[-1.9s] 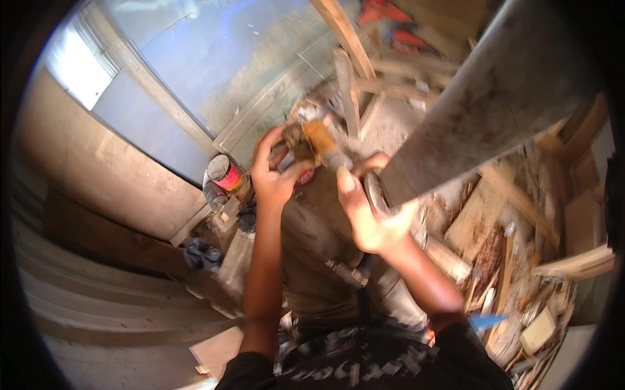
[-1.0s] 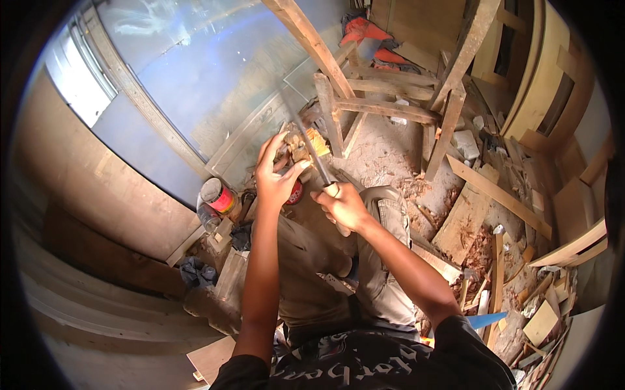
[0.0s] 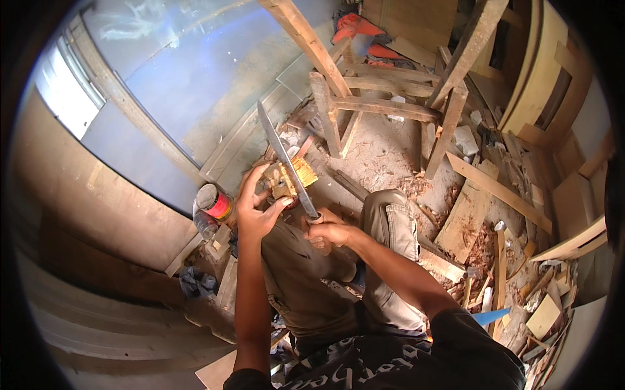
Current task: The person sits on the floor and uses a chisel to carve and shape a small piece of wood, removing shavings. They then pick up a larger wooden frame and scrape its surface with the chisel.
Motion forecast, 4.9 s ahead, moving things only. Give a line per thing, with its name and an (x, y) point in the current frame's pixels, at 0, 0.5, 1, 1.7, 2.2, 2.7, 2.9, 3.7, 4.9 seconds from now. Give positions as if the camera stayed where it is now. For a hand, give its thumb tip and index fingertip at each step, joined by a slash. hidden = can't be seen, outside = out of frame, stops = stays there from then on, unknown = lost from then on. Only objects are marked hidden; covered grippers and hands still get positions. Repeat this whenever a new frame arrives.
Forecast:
machete with wooden handle: (291, 174) (310, 158) (295, 159) (283, 166) (291, 163) (280, 202) (261, 211) (325, 168) (335, 181)
wooden beam with chopped end: (289, 180) (292, 149) (290, 157) (276, 161) (289, 166) (278, 206) (256, 213) (281, 208) (252, 194)
left hand: (285, 196)/(264, 164) (297, 161)/(274, 133) (293, 172)/(270, 143) (275, 177)/(251, 151) (288, 180)/(266, 151) (282, 229)/(252, 199) (262, 235)/(234, 206) (304, 248)/(270, 223) (232, 219)/(208, 207)
right hand: (304, 237)/(313, 232) (306, 190)/(316, 201) (303, 200)/(309, 208) (293, 215)/(300, 217) (303, 209)/(313, 218) (300, 254)/(303, 252) (282, 266)/(285, 266) (300, 230)/(309, 214) (329, 206)/(339, 208)

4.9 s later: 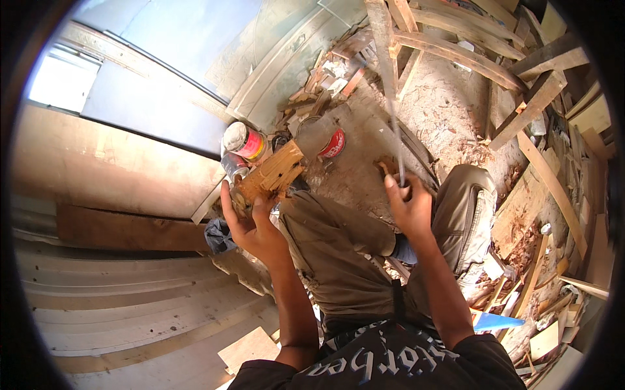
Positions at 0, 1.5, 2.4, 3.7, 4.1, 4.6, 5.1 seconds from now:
machete with wooden handle: (398, 146) (318, 95) (375, 80) (345, 113) (351, 133) (379, 85) (323, 134)
wooden beam with chopped end: (285, 164) (319, 124) (310, 111) (327, 110) (319, 114) (319, 129) (313, 133)
left hand: (256, 201)/(224, 183) (282, 115)/(282, 112) (269, 103)/(273, 110) (299, 94)/(297, 102) (290, 106)/(289, 115) (284, 125)/(285, 131) (275, 127)/(278, 133)
right hand: (387, 181)/(397, 181) (350, 151)/(332, 183) (384, 151)/(338, 160) (368, 149)/(350, 182) (353, 170)/(351, 175) (388, 147)/(355, 168) (345, 171)/(342, 190)

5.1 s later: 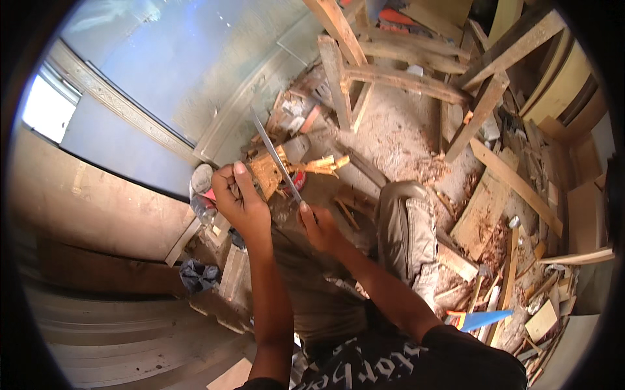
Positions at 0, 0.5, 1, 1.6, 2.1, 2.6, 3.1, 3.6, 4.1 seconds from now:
machete with wooden handle: (282, 170) (295, 163) (408, 127) (394, 94) (289, 146) (292, 157) (306, 146) (288, 148) (276, 129)
wooden beam with chopped end: (271, 169) (279, 154) (269, 146) (269, 142) (273, 147) (272, 159) (262, 152) (252, 141) (252, 137)
left hand: (239, 165)/(242, 171) (250, 139)/(251, 146) (235, 138)/(240, 137) (233, 138)/(241, 134) (234, 149)/(246, 141) (229, 154)/(241, 145) (217, 152)/(232, 139) (201, 123)/(216, 112) (215, 120)/(230, 110)
right hand: (304, 202)/(305, 220) (307, 199)/(307, 213) (341, 196)/(311, 195) (358, 178)/(315, 177) (310, 178)/(301, 204) (305, 191)/(306, 209) (319, 190)/(308, 207) (303, 198)/(291, 209) (295, 179)/(292, 199)

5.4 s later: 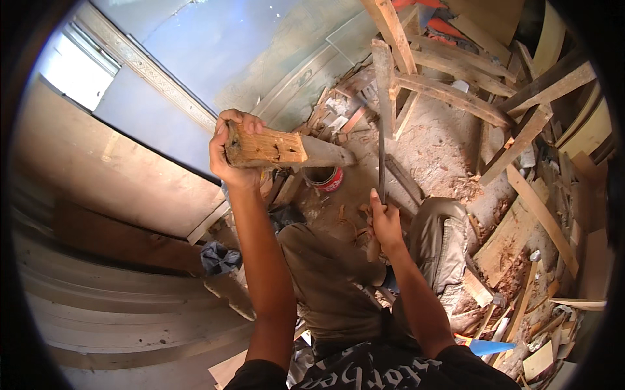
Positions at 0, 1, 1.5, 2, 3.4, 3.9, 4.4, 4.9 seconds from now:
machete with wooden handle: (382, 166) (364, 159) (385, 122) (377, 88) (470, 82) (357, 104) (357, 122) (533, 125)
wooden beam with chopped end: (293, 151) (320, 115) (317, 120) (355, 117) (347, 112) (330, 123) (341, 134) (339, 130)
left hand: (220, 131)/(238, 118) (278, 91)/(266, 76) (298, 117)/(281, 98) (346, 129)/(335, 102) (332, 126)/(316, 105) (314, 134)/(302, 112) (324, 145)/(311, 122) (319, 142)/(304, 121)
right hand: (376, 191)/(371, 212) (364, 200)/(362, 208) (378, 200)/(356, 203) (386, 158)/(379, 181) (449, 151)/(399, 165) (384, 155)/(359, 188) (370, 175)/(363, 200) (489, 174)/(415, 165)

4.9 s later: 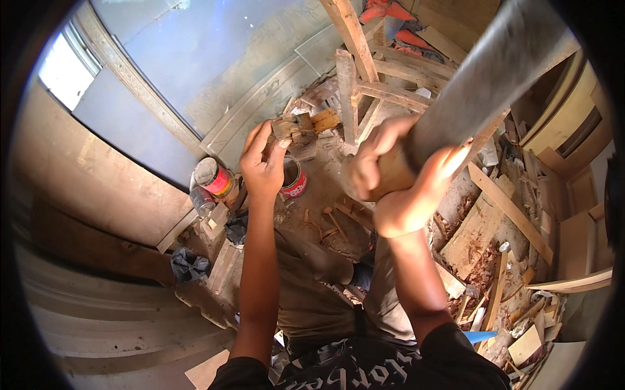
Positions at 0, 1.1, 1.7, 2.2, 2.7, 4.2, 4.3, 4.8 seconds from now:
machete with wooden handle: (469, 102) (329, 141) (321, 141) (346, 130) (317, 157) (309, 146) (336, 137) (300, 160)
wooden beam with chopped end: (301, 132) (311, 148) (305, 141) (296, 146) (302, 157) (288, 144) (284, 142) (282, 159)
left hand: (283, 143)/(270, 124) (295, 158)/(286, 138) (285, 154)/(277, 135) (276, 158)/(268, 138) (280, 171)/(273, 148) (273, 154)/(261, 134) (270, 153)/(258, 132) (264, 169)/(254, 150)
right hand: (430, 147)/(364, 149) (322, 199)/(336, 214) (318, 196)/(322, 198) (316, 189)/(327, 206) (306, 218)/(311, 223) (310, 201)/(319, 212) (314, 191)/(324, 200) (300, 214)/(307, 218)

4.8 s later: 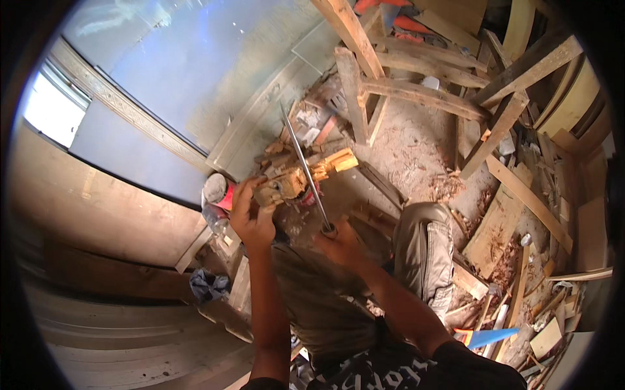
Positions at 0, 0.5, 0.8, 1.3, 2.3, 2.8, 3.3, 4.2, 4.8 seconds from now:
machete with wooden handle: (310, 179) (332, 159) (374, 108) (381, 146) (400, 147) (379, 171) (404, 212) (340, 175) (367, 173)
wooden beam with chopped end: (288, 186) (291, 164) (290, 177) (293, 191) (325, 205) (354, 237) (360, 247) (318, 241) (298, 233)
left hand: (270, 200)/(257, 181) (275, 178)/(264, 157) (262, 191)/(255, 171) (276, 204)/(265, 185) (330, 230)/(316, 203) (376, 285)/(384, 261) (389, 290)/(397, 279) (339, 275)/(324, 270) (306, 261)/(283, 256)
right hand: (315, 238)/(323, 242) (323, 216)/(330, 224) (325, 153)/(332, 163) (329, 164)/(331, 166) (351, 166)/(349, 173) (367, 209)/(367, 215) (387, 230)/(388, 231) (321, 228)/(320, 226) (326, 214)/(334, 209)

